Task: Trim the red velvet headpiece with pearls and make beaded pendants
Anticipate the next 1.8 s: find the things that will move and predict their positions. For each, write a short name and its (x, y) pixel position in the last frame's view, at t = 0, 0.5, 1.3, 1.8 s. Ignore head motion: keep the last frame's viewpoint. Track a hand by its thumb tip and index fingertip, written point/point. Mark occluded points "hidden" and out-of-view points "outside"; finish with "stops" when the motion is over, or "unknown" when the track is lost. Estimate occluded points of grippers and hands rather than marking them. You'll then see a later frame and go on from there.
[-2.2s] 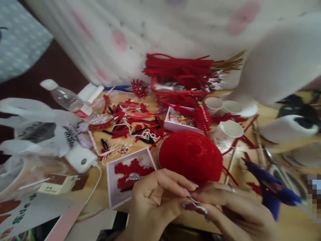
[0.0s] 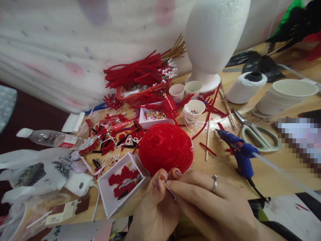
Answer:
thin white cord: (166, 184) (167, 185) (169, 187) (171, 187)
left hand: (163, 180)/(164, 177) (164, 180)/(163, 178) (166, 184)/(167, 183) (171, 187)/(167, 184)
right hand: (178, 192)/(166, 190) (179, 191)/(166, 190) (180, 191)/(169, 196) (184, 190)/(171, 193)

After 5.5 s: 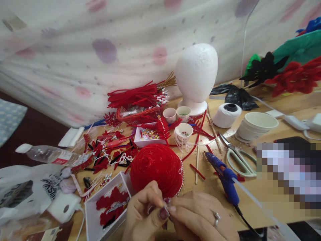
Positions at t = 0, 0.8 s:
thin white cord: (166, 207) (153, 186)
left hand: (164, 210)/(161, 214) (99, 162)/(91, 174)
right hand: (175, 216)/(168, 211) (194, 201)/(190, 206)

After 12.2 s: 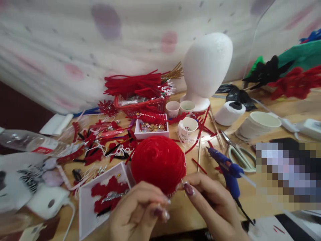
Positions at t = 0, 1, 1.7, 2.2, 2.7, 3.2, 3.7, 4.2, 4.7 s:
thin white cord: (177, 188) (162, 203) (163, 201) (168, 202) (173, 209) (175, 209) (177, 213) (177, 210) (176, 203)
left hand: (149, 195)/(156, 205) (156, 197)/(157, 193) (165, 186)/(161, 190) (166, 194)/(168, 196) (171, 202)/(177, 205) (172, 204)/(177, 205) (172, 206)/(179, 207) (169, 202)/(177, 214) (163, 200)/(166, 206)
right hand: (184, 183)/(174, 187) (162, 208)/(164, 228) (162, 205)/(165, 223) (168, 203)/(174, 221) (173, 208)/(179, 222) (178, 208)/(176, 221) (181, 212)/(184, 228) (179, 208)/(177, 220) (181, 203)/(179, 209)

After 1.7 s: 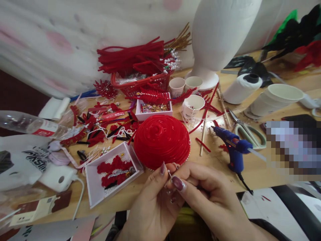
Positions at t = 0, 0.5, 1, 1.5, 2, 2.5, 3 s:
thin white cord: (171, 175) (176, 176) (182, 183) (184, 183) (185, 186) (185, 184) (185, 178)
left hand: (171, 163)/(168, 166) (174, 169)/(175, 171) (180, 176)/(186, 179) (180, 178)/(186, 179) (181, 180)/(188, 181) (176, 177)/(185, 188) (171, 174)/(174, 180)
right hand: (170, 178)/(173, 195) (176, 177)/(182, 194) (183, 181)/(188, 194) (188, 181)/(184, 194) (192, 185)/(193, 199) (189, 182)/(185, 192) (190, 178)/(187, 183)

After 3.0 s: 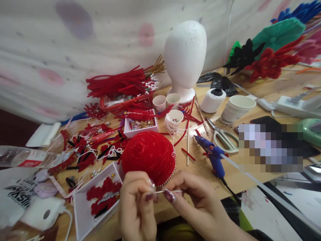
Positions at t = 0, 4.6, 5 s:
left hand: (146, 191)/(151, 196) (39, 217)/(55, 199) (66, 212)/(79, 202)

